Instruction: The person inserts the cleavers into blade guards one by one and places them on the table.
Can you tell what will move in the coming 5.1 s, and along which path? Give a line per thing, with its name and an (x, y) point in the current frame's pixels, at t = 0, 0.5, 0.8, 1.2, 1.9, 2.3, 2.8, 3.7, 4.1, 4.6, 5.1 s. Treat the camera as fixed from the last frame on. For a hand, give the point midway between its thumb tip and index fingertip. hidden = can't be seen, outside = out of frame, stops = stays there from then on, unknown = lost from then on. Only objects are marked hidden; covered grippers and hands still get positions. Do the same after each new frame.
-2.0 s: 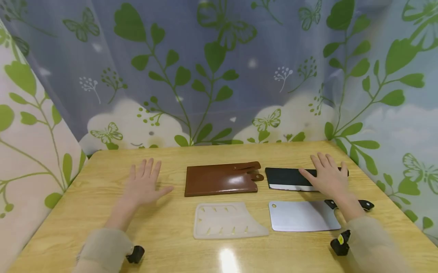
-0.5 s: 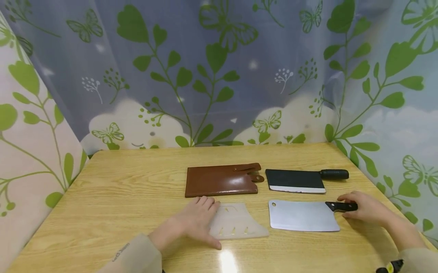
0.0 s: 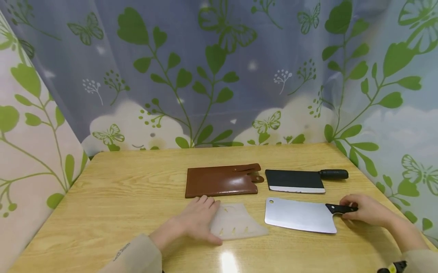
silver cleaver with black riveted handle: (309, 215) (304, 207) (296, 198) (283, 188) (273, 186) (269, 186) (269, 190) (265, 208) (260, 215) (250, 213) (250, 215)
translucent white plastic blade guard: (226, 221) (220, 217) (214, 209) (211, 206) (207, 202) (201, 203) (200, 206) (193, 210) (195, 215) (184, 208) (183, 212)
left hand: (221, 217) (214, 212) (209, 205) (204, 202) (200, 199) (194, 200) (193, 201) (187, 207) (192, 208) (199, 205) (199, 209)
right hand: (334, 208) (333, 203) (323, 195) (309, 186) (301, 183) (297, 183) (295, 185) (290, 194) (287, 198) (280, 199) (279, 200)

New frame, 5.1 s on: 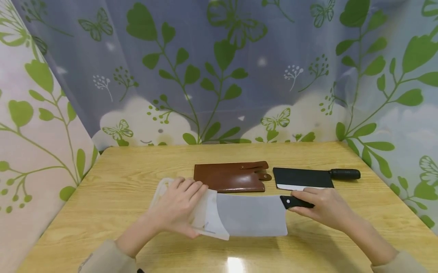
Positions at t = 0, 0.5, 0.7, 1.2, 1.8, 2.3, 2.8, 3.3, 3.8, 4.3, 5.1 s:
silver cleaver with black riveted handle: (257, 214) (250, 209) (250, 210) (239, 207) (224, 203) (224, 203) (225, 203) (227, 201) (228, 201) (246, 207) (265, 219)
translucent white plastic blade guard: (190, 209) (189, 204) (194, 206) (198, 204) (205, 203) (206, 202) (207, 202) (210, 199) (212, 200) (230, 206) (251, 219)
left hand: (206, 206) (205, 200) (208, 204) (213, 202) (220, 200) (221, 199) (222, 200) (225, 197) (226, 197) (222, 201) (244, 215)
right hand: (287, 200) (281, 197) (280, 196) (269, 194) (252, 192) (252, 192) (255, 193) (255, 192) (256, 192) (276, 197) (294, 208)

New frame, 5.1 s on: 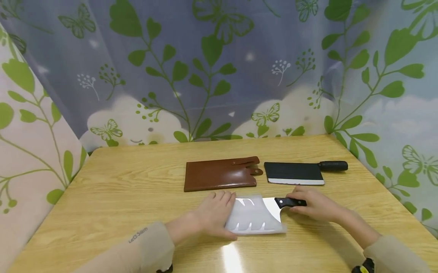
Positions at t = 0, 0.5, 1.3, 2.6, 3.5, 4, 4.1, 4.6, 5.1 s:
black-bladed cleaver: (300, 172) (300, 172) (300, 172) (302, 174) (302, 180) (291, 177) (286, 176) (276, 178) (269, 181)
brown leather blade sheath: (220, 174) (220, 174) (220, 174) (220, 175) (211, 177) (203, 175) (200, 176) (197, 178) (191, 180)
left hand: (236, 210) (236, 214) (205, 176) (207, 175) (199, 176) (189, 175) (187, 175) (182, 177) (178, 179)
right hand: (284, 201) (282, 205) (311, 173) (324, 169) (329, 182) (320, 177) (315, 176) (304, 175) (297, 175)

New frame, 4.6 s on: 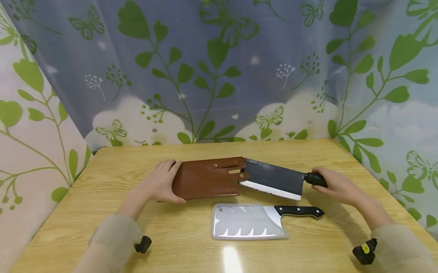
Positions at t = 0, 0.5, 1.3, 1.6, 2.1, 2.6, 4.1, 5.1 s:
black-bladed cleaver: (279, 180) (272, 183) (263, 190) (263, 190) (263, 191) (263, 191) (273, 180) (284, 179)
brown leather blade sheath: (201, 179) (196, 180) (208, 188) (211, 188) (215, 188) (216, 188) (221, 190) (229, 191)
left hand: (185, 178) (181, 180) (189, 185) (191, 185) (195, 186) (196, 186) (200, 187) (207, 188)
right hand: (307, 179) (300, 178) (283, 180) (281, 181) (276, 181) (275, 178) (271, 177) (270, 177)

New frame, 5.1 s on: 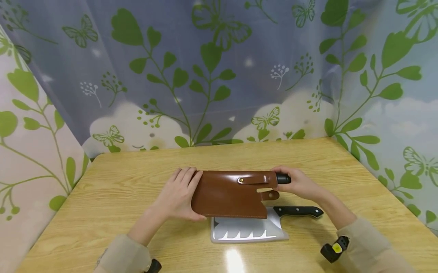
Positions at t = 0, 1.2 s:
brown leather blade sheath: (227, 193) (236, 183)
left hand: (205, 191) (216, 182)
right hand: (268, 178) (281, 170)

